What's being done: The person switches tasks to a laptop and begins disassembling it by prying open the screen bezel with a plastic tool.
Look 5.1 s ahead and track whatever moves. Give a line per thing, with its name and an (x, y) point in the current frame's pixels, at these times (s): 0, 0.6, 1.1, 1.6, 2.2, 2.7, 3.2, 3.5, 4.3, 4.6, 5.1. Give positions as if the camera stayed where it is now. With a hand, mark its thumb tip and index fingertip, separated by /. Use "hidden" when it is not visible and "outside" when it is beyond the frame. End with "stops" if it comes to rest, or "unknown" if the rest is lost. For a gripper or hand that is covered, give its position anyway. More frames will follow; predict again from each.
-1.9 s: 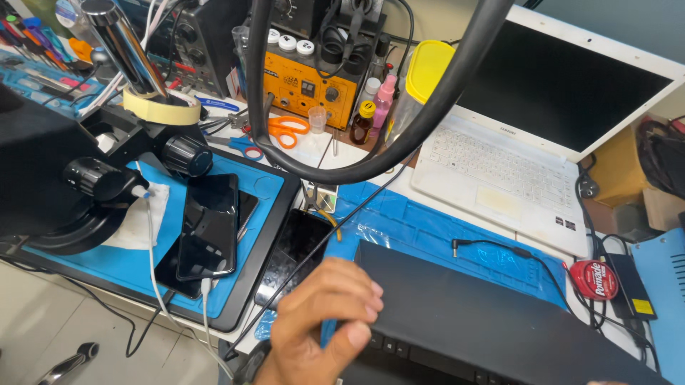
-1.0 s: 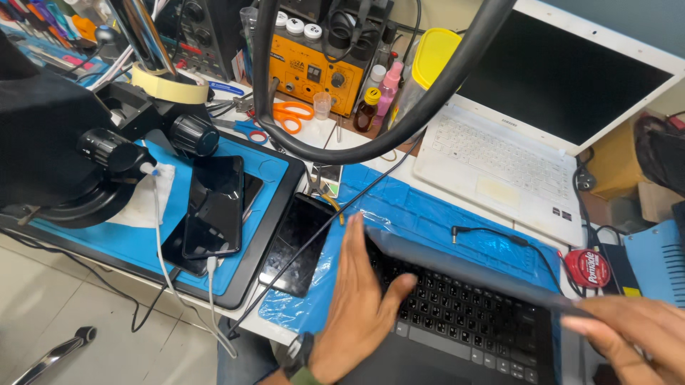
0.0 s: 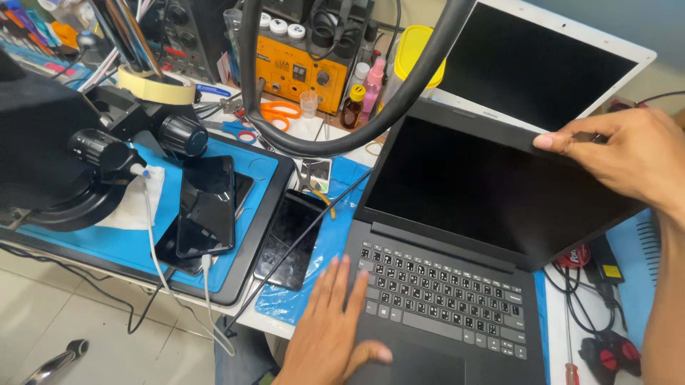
black laptop: (452, 251) (457, 252) (465, 259) (469, 261) (464, 258) (471, 261) (469, 259) (464, 252) (460, 248) stops
cream and black pry tool: (589, 138) (590, 142) (616, 154) (661, 153) (638, 130) outside (617, 164) (599, 162) (598, 168) (604, 168) (603, 159)
left hand: (394, 363)/(367, 277) (350, 368)/(374, 352) outside/(367, 351) (400, 109)/(402, 102) (388, 123)/(395, 147) (434, 104)/(429, 96) (433, 101)/(421, 91) stops
right hand: (544, 144)/(559, 152) (544, 152)/(554, 151) (568, 164)/(577, 160) (603, 160)/(611, 172) (586, 142)/(602, 159) (622, 129)/(639, 111) (519, 126)/(511, 129) (499, 126)/(495, 128) (493, 125)/(496, 130) (501, 124)/(499, 128) (505, 119)/(504, 129)

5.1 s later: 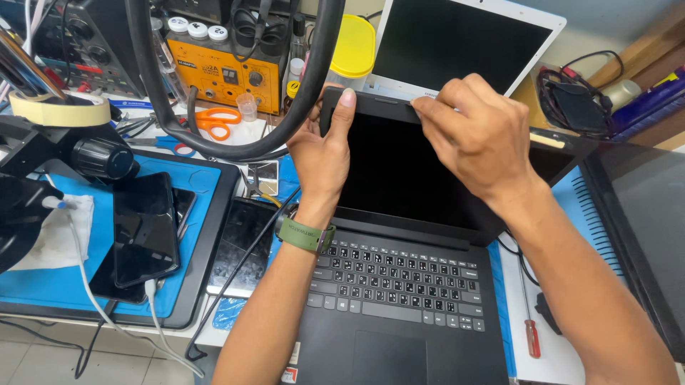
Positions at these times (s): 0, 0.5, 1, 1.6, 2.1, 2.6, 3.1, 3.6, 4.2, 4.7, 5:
black laptop: (399, 236) (400, 234) (402, 237) (403, 238) (404, 237) (406, 236) (410, 236) (414, 239) (415, 242) (415, 241) (422, 241)
cream and black pry tool: (514, 133) (518, 112) (506, 101) (513, 103) (534, 111) (557, 123) (563, 125) (569, 131) (572, 135) (593, 133) (596, 127)
left hand: (352, 96)/(341, 90) (349, 99)/(341, 92) (418, 126)/(405, 109) (415, 129)/(408, 108) (421, 129)/(407, 107) (419, 128)/(406, 108) (451, 141)/(444, 107) (456, 146)/(443, 116) stops
right hand: (422, 104)/(424, 114) (438, 111)/(435, 106) (436, 111)/(431, 105) (435, 110)/(432, 104) (441, 111)/(436, 107) (473, 119)/(472, 115) (475, 116)/(476, 118) (483, 122)/(481, 122) (490, 128)/(485, 123) (513, 130)/(502, 127) (507, 132)/(503, 126)

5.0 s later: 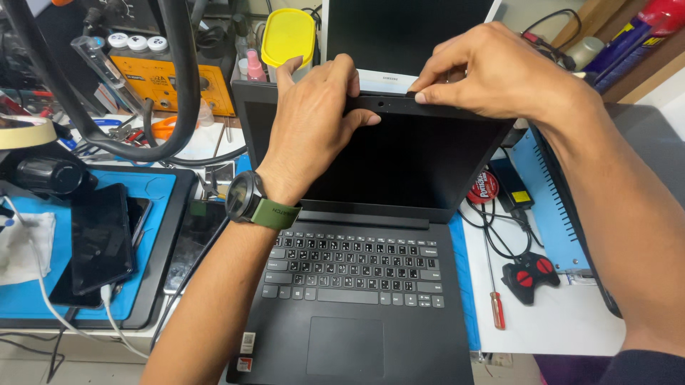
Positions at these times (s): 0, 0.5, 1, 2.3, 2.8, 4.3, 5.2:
cream and black pry tool: (503, 86) (505, 83) (496, 86) (477, 95) (482, 97) (583, 99) (613, 103)
left hand: (378, 124)/(351, 99) (372, 121)/(345, 97) (380, 125)/(355, 93) (404, 118)/(356, 106) (399, 122)/(357, 100) (454, 121)/(455, 105) (452, 120)/(449, 111)
right hand: (422, 103)/(419, 97) (423, 101)/(417, 96) (415, 99)/(407, 95) (397, 96)/(396, 96) (400, 98)/(401, 98) (489, 101)/(483, 97) (512, 107)/(504, 101)

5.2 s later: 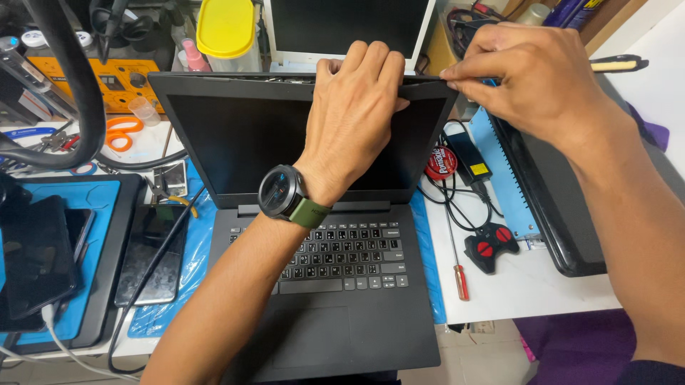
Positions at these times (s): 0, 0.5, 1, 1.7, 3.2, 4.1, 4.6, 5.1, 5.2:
cream and black pry tool: (551, 71) (553, 74) (552, 80) (460, 160) (433, 192) (443, 230) (442, 223) stops
left hand: (398, 99)/(391, 91) (397, 101)/(389, 91) (395, 105)/(391, 97) (438, 101)/(435, 97) (441, 115)/(427, 110) (433, 122)/(433, 126) (437, 126)/(436, 126) (442, 131)/(434, 136) (449, 135)/(436, 132)
right hand: (458, 82)/(449, 77) (461, 83)/(458, 79) (465, 89)/(466, 82) (459, 155)/(456, 147) (436, 158)/(437, 158) (420, 185)/(422, 193) (420, 191)/(422, 199) stops

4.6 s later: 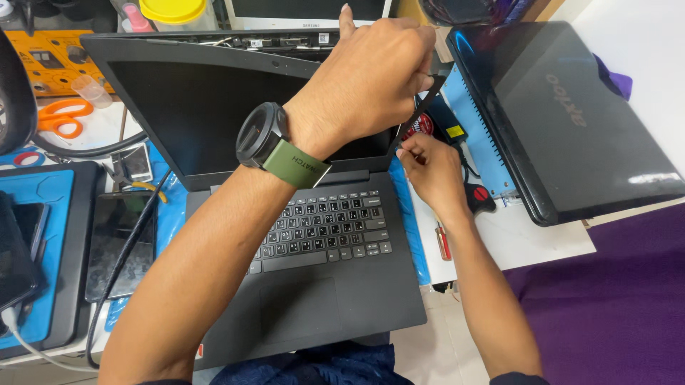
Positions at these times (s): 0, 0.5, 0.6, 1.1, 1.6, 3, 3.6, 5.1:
black laptop: (293, 188) (293, 188) (293, 187) (292, 187) (292, 188) (292, 186) (294, 186) (261, 204)
cream and black pry tool: (425, 187) (426, 188) (427, 187) (428, 202) (430, 203) (428, 177) (436, 199) (319, 87)
left hand: (415, 82)/(415, 82) (421, 87)/(412, 92) (428, 92)/(414, 89) (429, 95)/(411, 93) (427, 104)/(415, 100) (369, 190)/(386, 168) (387, 215)/(391, 178) (121, 93)/(119, 37)
right hand: (401, 157)/(403, 165) (402, 158)/(403, 166) (403, 160)/(407, 168) (398, 161)/(401, 169) (396, 163)/(402, 173) (395, 156)/(393, 148) (396, 158)/(392, 152) (223, 76)/(215, 63)

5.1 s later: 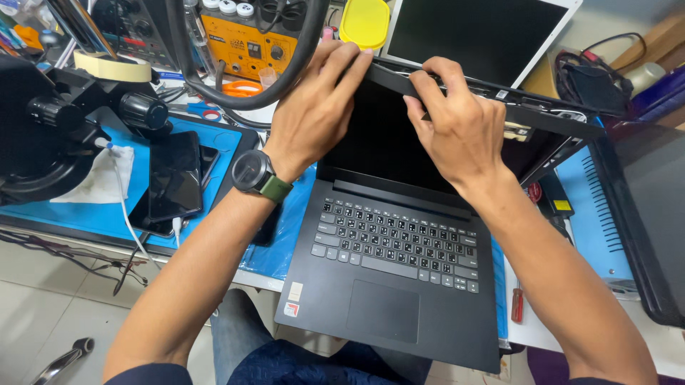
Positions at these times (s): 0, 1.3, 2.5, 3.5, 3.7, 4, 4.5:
cream and black pry tool: (492, 126) (505, 124) (507, 117) stops
left hand: (344, 90)/(372, 54) (343, 98)/(330, 69) (339, 100)/(326, 106) (331, 136)/(323, 140) (326, 148)/(322, 138) (326, 145)/(323, 153) (327, 159)/(321, 154)
right hand: (414, 98)/(418, 88) (415, 104)/(431, 92) (412, 96)/(435, 89) stops

